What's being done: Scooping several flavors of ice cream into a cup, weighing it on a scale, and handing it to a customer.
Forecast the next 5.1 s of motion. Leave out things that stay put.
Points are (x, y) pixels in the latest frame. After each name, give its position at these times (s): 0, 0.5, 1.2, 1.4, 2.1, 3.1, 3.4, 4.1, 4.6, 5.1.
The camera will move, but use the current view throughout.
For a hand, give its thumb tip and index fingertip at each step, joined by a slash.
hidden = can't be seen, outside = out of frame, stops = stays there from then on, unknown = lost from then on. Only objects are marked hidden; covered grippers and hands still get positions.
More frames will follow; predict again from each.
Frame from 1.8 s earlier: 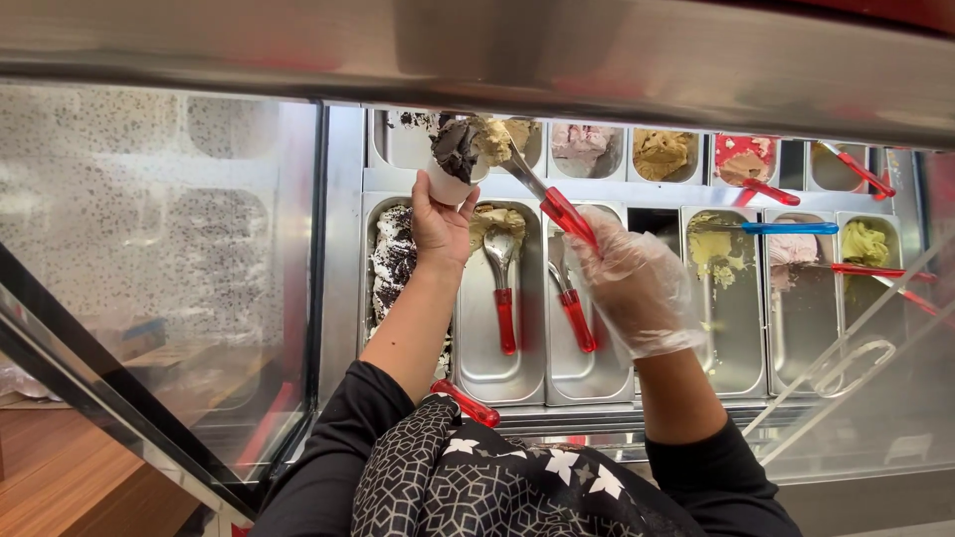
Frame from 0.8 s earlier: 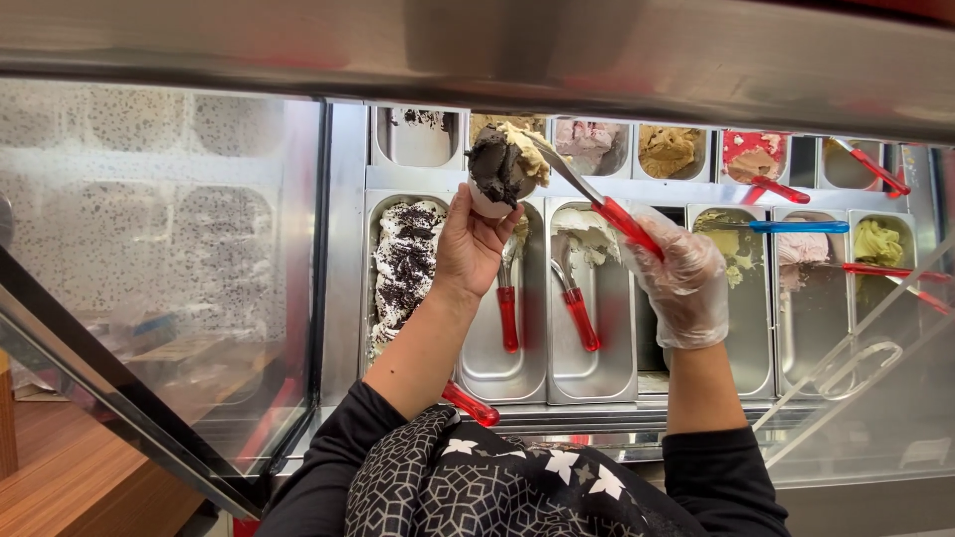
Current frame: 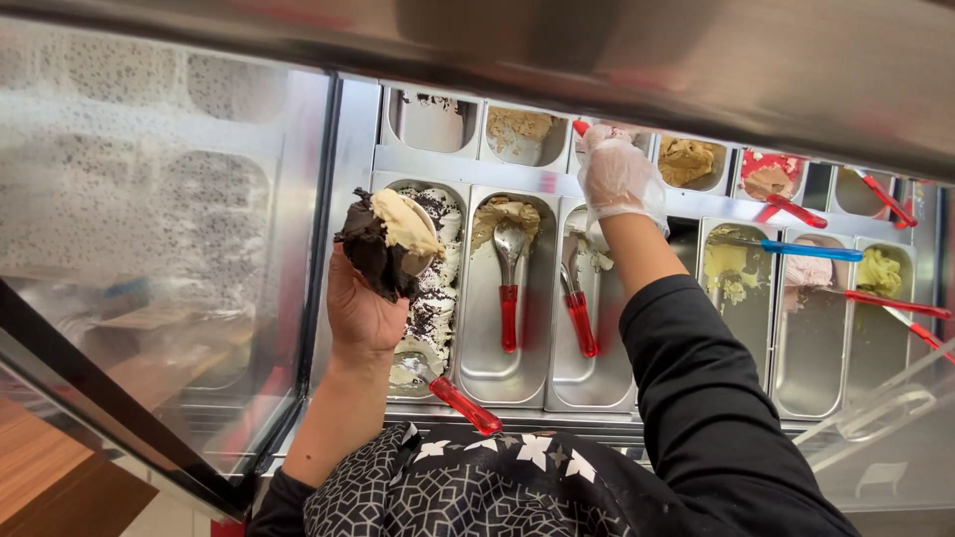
white paper ice cream cup: (388, 249) (382, 240) (375, 230) (384, 235) (387, 235) (382, 238) (387, 234) (465, 148) (498, 127) (526, 117)
red-handled metal ice cream spade: (579, 127) (573, 129) (535, 104) (541, 103) (550, 130) (534, 166) (527, 166) (609, 162) (621, 189) (610, 195)
left hand: (340, 245)/(361, 221) (329, 240)/(355, 218) (335, 232)/(356, 206) (341, 237)/(363, 217) (337, 235)/(366, 219) (340, 242)/(364, 226) (346, 239)/(369, 223) (428, 147)/(454, 153) (462, 127)/(477, 134) (486, 119)/(497, 125)
right hand: (594, 159)/(598, 141) (585, 144)/(596, 150) (546, 100)/(555, 86) (560, 97)/(564, 102) (546, 137)/(590, 119) (561, 161)/(568, 160) (552, 175)/(562, 174) (609, 204)/(627, 223) (631, 250)/(652, 255) (600, 268)/(615, 271)

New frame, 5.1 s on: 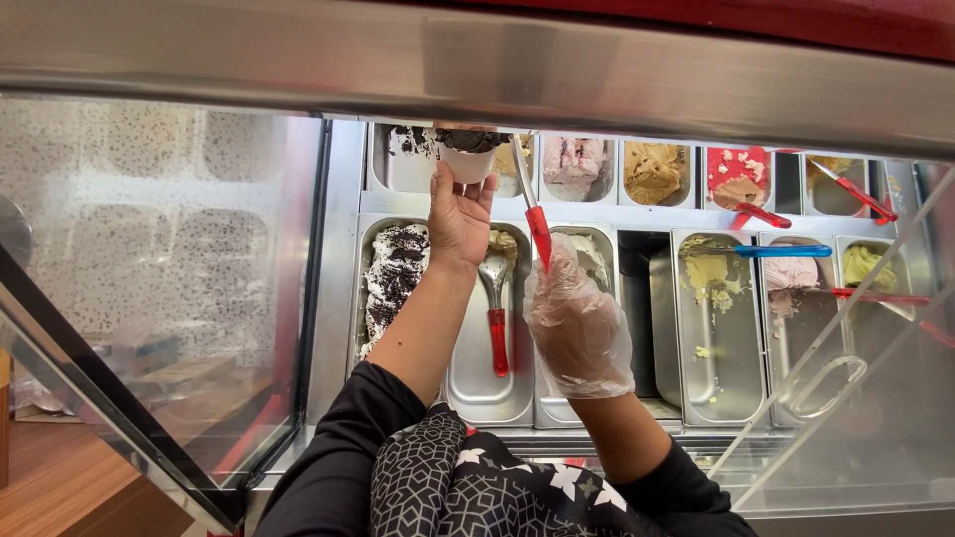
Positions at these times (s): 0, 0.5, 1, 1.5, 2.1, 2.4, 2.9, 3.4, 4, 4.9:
white paper ice cream cup: (469, 155) (476, 170) (444, 183) (364, 281) (349, 289) (333, 280) (334, 284) (338, 276) (348, 279) (412, 202)
red-handled metal ice cream spade: (533, 207) (566, 228) (576, 207) (507, 175) (511, 169) (485, 163) (490, 175) (498, 190) (467, 206) (506, 237)
left hand: (433, 160)/(445, 164) (444, 171)/(466, 172) (413, 189)/(436, 186) (319, 287)/(343, 274) (307, 295)/(331, 274) (303, 288)/(322, 269) (302, 291)/(328, 271) (303, 286)/(328, 271) (310, 290)/(334, 276) (379, 204)/(403, 201)
right hand: (533, 271)/(547, 273) (591, 289)/(593, 263) (590, 258)/(598, 237) (525, 186)/(530, 189) (527, 178)/(530, 174) (499, 167)/(509, 172) (506, 171)/(506, 165) (523, 212)/(522, 196) (477, 225)/(478, 220) (543, 295)/(542, 260)

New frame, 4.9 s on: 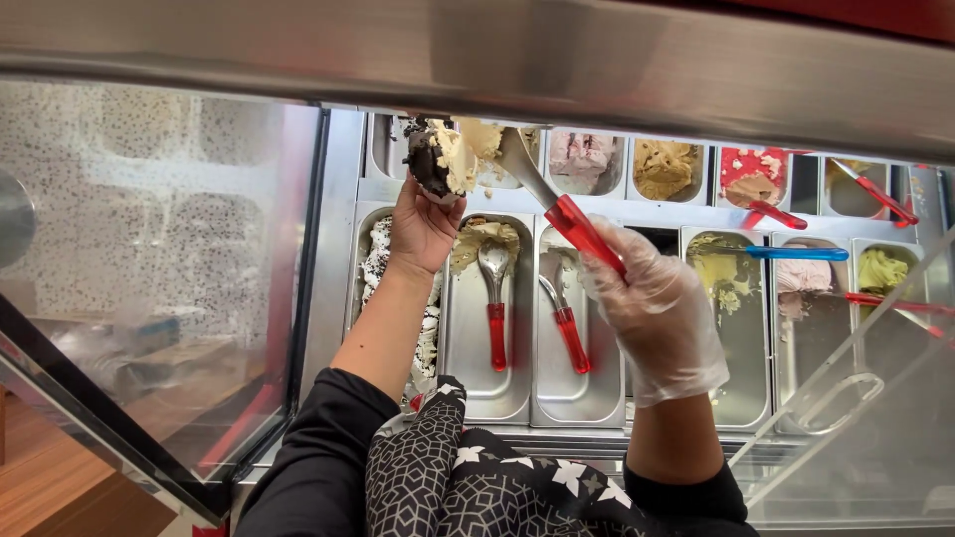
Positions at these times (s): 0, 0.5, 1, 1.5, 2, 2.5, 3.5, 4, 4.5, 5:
white paper ice cream cup: (442, 169) (464, 169) (473, 180) (401, 208) (356, 257) (353, 251) (345, 236) (368, 237) (369, 211) (442, 167)
red-handled metal ice cream spade: (551, 201) (542, 200) (554, 215) (558, 153) (523, 154) (511, 144) (504, 135) (508, 170) (509, 173) (566, 197)
left hand: (408, 170)/(432, 168) (429, 170)/(453, 171) (445, 183)/(469, 181) (366, 212)/(391, 197) (314, 254)/(335, 222) (317, 250)/(336, 225) (310, 237)/(323, 211) (322, 244)/(341, 230) (340, 217)/(364, 207) (406, 165)/(427, 166)
right hand: (587, 263)/(588, 226) (581, 263)/(568, 243) (604, 273)/(590, 251) (585, 191)/(570, 171) (528, 166)/(539, 158) (523, 156)/(532, 160) (516, 121)/(534, 102) (502, 183)/(541, 175) (524, 194)/(546, 212) (575, 237)/(592, 240)

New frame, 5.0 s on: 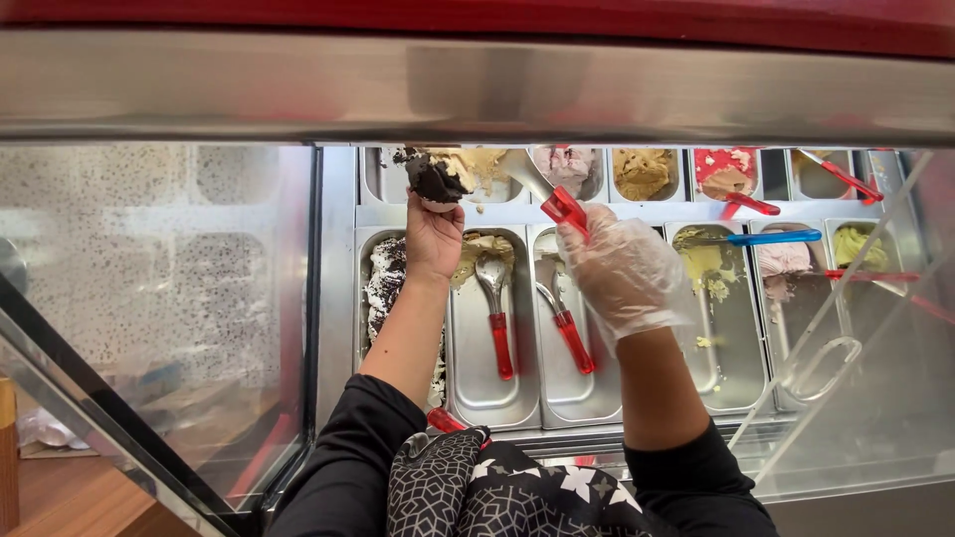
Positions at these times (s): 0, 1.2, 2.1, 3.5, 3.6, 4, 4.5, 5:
white paper ice cream cup: (439, 185) (478, 182) (468, 163) (454, 173) (446, 175) (403, 200) (457, 256) (838, 300)
red-handled metal ice cream spade: (549, 194) (575, 218) (549, 234) (556, 240) (563, 235) (505, 185) (506, 177) (506, 177)
left hand: (406, 186)/(425, 186) (454, 170)/(472, 181) (434, 158)/(461, 163) (429, 168)/(450, 171) (415, 173)/(436, 174) (372, 213)/(398, 215) (411, 254)/(441, 245) (588, 275)/(612, 289)
right hand: (560, 228)/(577, 230) (598, 264)/(596, 233) (561, 298)/(564, 251) (580, 296)/(576, 263) (585, 289)/(585, 258) (507, 201)/(510, 199) (454, 316)/(479, 284) (740, 318)/(813, 276)

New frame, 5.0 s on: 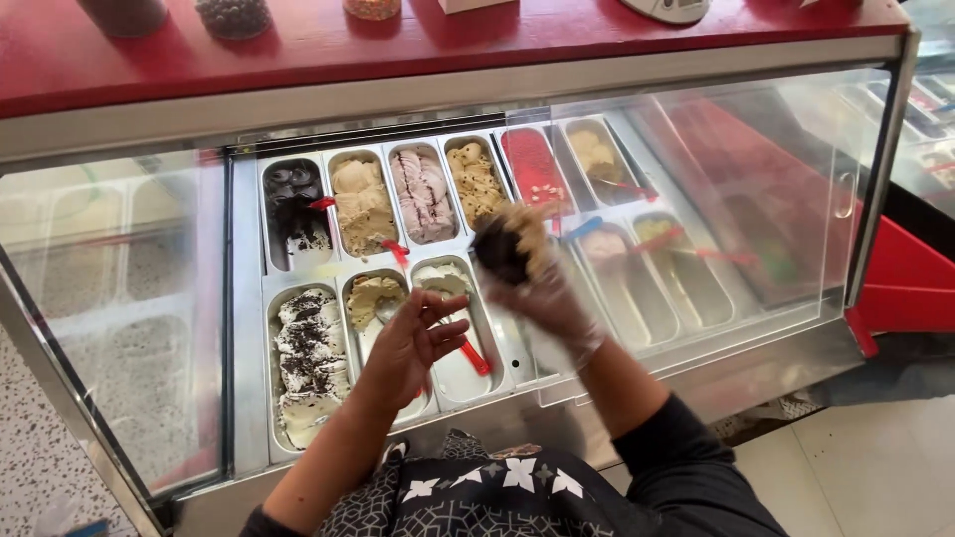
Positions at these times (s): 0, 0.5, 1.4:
white paper ice cream cup: (516, 251) (558, 144) outside
left hand: (409, 297)/(434, 305) (307, 443)/(321, 442) (370, 360)/(370, 361)
right hand: (477, 284)/(497, 240) outside outside

